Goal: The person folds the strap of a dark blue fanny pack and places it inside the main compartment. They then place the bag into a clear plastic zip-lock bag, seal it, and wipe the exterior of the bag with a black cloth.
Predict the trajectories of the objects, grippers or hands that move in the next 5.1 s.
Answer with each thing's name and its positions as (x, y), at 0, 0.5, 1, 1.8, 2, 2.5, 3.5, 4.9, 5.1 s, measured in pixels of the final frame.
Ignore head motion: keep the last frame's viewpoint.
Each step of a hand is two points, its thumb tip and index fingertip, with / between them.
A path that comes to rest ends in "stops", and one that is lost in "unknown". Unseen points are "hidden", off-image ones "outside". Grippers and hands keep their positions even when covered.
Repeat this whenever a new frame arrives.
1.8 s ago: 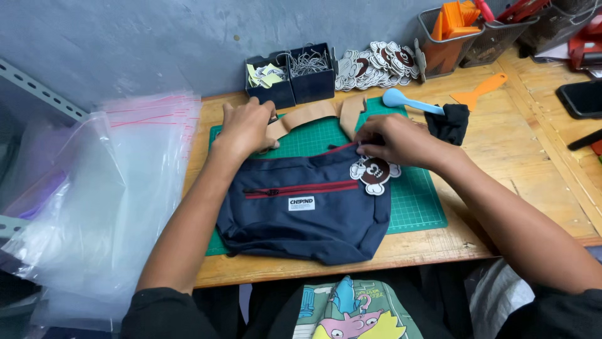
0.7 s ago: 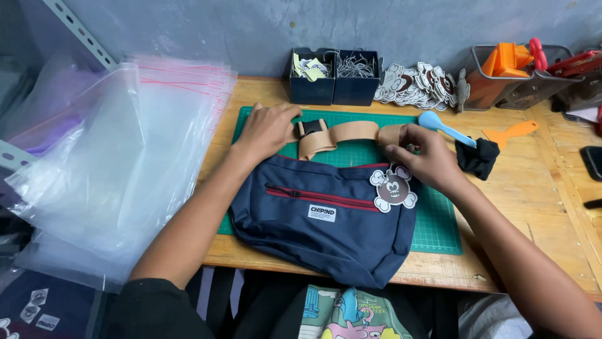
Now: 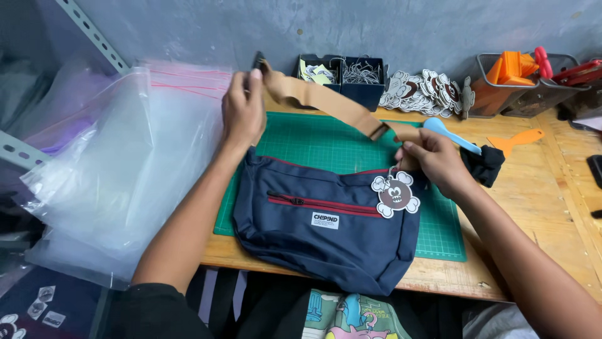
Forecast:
dark blue fanny pack with tan strap: (326, 218) (325, 213) (325, 212) (324, 211) (324, 212) (333, 203) (329, 197) stops
left hand: (255, 73)/(255, 82) (193, 72)/(219, 76) (195, 71)/(216, 81) (212, 70)/(219, 85) (219, 69)/(225, 84) (202, 71)/(218, 83) (179, 80)/(200, 85) (195, 78)/(201, 87) (196, 66)/(214, 76)
right hand: (397, 143)/(394, 143) (438, 137)/(430, 114) (423, 145)/(433, 143) (445, 131)/(446, 142) (434, 137)/(442, 149) (481, 99)/(502, 116) (440, 116)/(435, 130) (422, 146)/(426, 156) (432, 147)/(411, 130)

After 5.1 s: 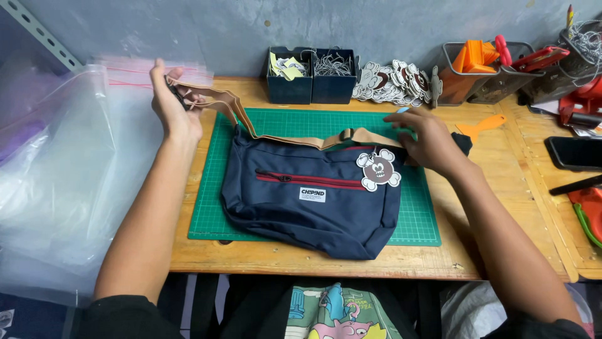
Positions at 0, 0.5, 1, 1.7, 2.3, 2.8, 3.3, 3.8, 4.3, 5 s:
left hand: (160, 62)/(181, 72) (190, 60)/(201, 76) (166, 56)/(195, 74) (181, 61)/(187, 96) (201, 92)/(197, 107) (331, 143)/(334, 125) (324, 146)/(318, 148) (258, 94)/(248, 104) (215, 110)/(213, 111) (200, 115)/(196, 98)
right hand: (407, 136)/(387, 121) (377, 134)/(353, 103) (345, 143)/(335, 136) (405, 110)/(408, 109) (410, 100)/(416, 100) (351, 145)/(354, 131) (343, 151)/(346, 139) (375, 133)/(378, 126) (376, 136)/(380, 129) (405, 115)/(405, 118)

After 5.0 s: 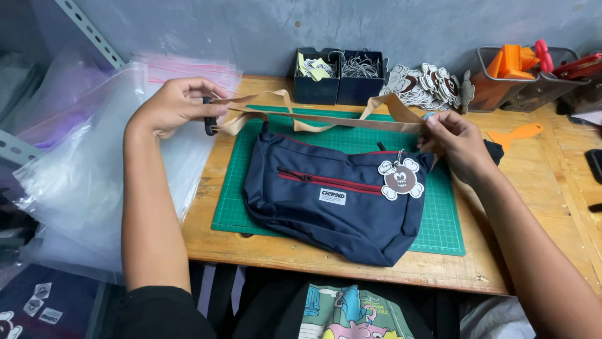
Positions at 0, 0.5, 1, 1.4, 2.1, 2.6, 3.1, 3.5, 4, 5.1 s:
dark blue fanny pack with tan strap: (333, 195) (332, 194) (332, 196) (331, 197) (329, 196) (324, 199) stops
left hand: (226, 109)/(224, 93) (189, 70)/(188, 77) (213, 76)/(214, 79) (271, 104)/(286, 85) (315, 145)/(321, 140) (311, 152)/(296, 149) (290, 137)/(283, 137) (294, 140)/(290, 141) (295, 144)/(286, 138) (291, 141)/(288, 131)
right hand: (430, 119)/(430, 122) (443, 113)/(440, 124) (426, 128)/(417, 136) (401, 146)/(398, 134) (323, 114)/(316, 114) (303, 110)/(319, 131) (340, 146)/(347, 136) (351, 146)/(357, 135) (363, 139)/(356, 134) (361, 137)/(370, 127)

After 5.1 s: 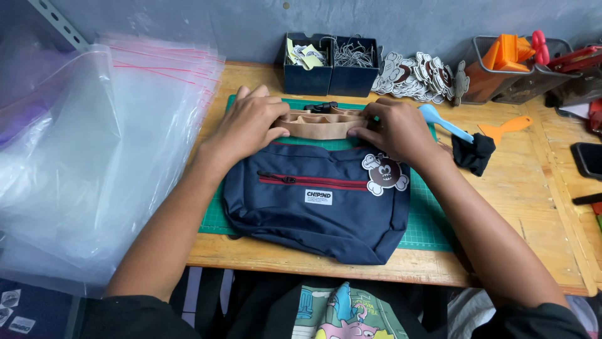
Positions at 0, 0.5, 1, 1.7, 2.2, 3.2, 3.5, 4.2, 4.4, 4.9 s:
dark blue fanny pack with tan strap: (318, 195) (318, 195) (318, 194) (321, 192) (321, 192) (324, 196) (325, 195) (324, 195) (324, 190) (327, 175)
left hand: (283, 135)/(279, 124) (293, 137)/(278, 133) (291, 131)/(276, 128) (279, 124)/(273, 123) (281, 130)/(274, 123) (304, 146)/(299, 142) (312, 145)/(307, 137) (320, 133)/(315, 130) (314, 129)/(310, 123) (302, 111)/(298, 118)
right hand: (356, 131)/(365, 120) (360, 129)/(360, 124) (364, 127)/(362, 119) (360, 127)/(365, 125) (338, 136)/(339, 116) (341, 135)/(348, 124) (347, 129)/(350, 121) (348, 134)/(373, 161) (343, 177)/(374, 180) (354, 144)/(364, 146)

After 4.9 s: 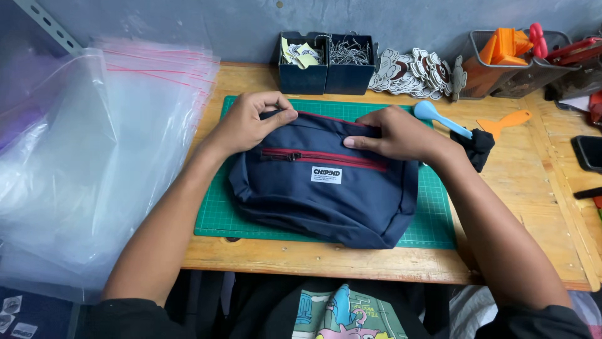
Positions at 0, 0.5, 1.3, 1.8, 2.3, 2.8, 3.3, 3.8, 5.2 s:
dark blue fanny pack with tan strap: (325, 176) (324, 173) (324, 174) (323, 173) (324, 171) (333, 156) (331, 159) (332, 160) (326, 158)
left hand: (298, 112)/(295, 119) (291, 107)/(284, 119) (330, 156)/(334, 146) (319, 162)/(327, 126) (329, 218)/(315, 157) (313, 192)/(316, 167) (267, 196)/(267, 196) (268, 196)/(265, 195) (328, 170)/(317, 120)
right hand: (352, 144)/(362, 145) (348, 132)/(350, 132) (326, 148)/(317, 127) (317, 149)/(320, 113) (311, 146)/(315, 115) (332, 135)/(327, 105) (333, 204)/(325, 152) (328, 216)/(323, 151) (326, 175)/(329, 124)

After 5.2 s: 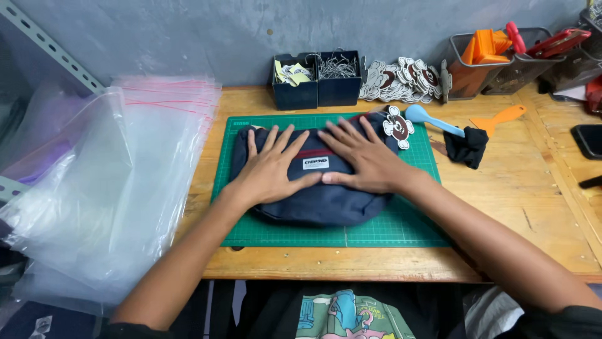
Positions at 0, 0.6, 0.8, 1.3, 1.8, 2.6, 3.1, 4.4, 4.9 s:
dark blue fanny pack with tan strap: (316, 168) (316, 172) (316, 177) (314, 176) (314, 177) (310, 185) (310, 179) stops
clear plastic zip-lock bag: (103, 181) (103, 181) (103, 181) (103, 181) (103, 181) (103, 181) (103, 181) (201, 117) (229, 146)
left hand: (319, 178)/(307, 134) (319, 226)/(315, 149) (310, 238)/(311, 152) (317, 236)/(320, 155) (319, 239)/(320, 156) (319, 217)/(314, 159) (190, 179)/(194, 188) (197, 168)/(195, 173) (276, 169)/(255, 161)
right hand: (318, 183)/(319, 137) (328, 222)/(328, 146) (337, 236)/(330, 151) (393, 134)/(392, 101) (396, 136)/(402, 115) (377, 144)/(385, 137) (249, 187)/(261, 189) (290, 138)/(287, 139) (287, 129)/(287, 135)

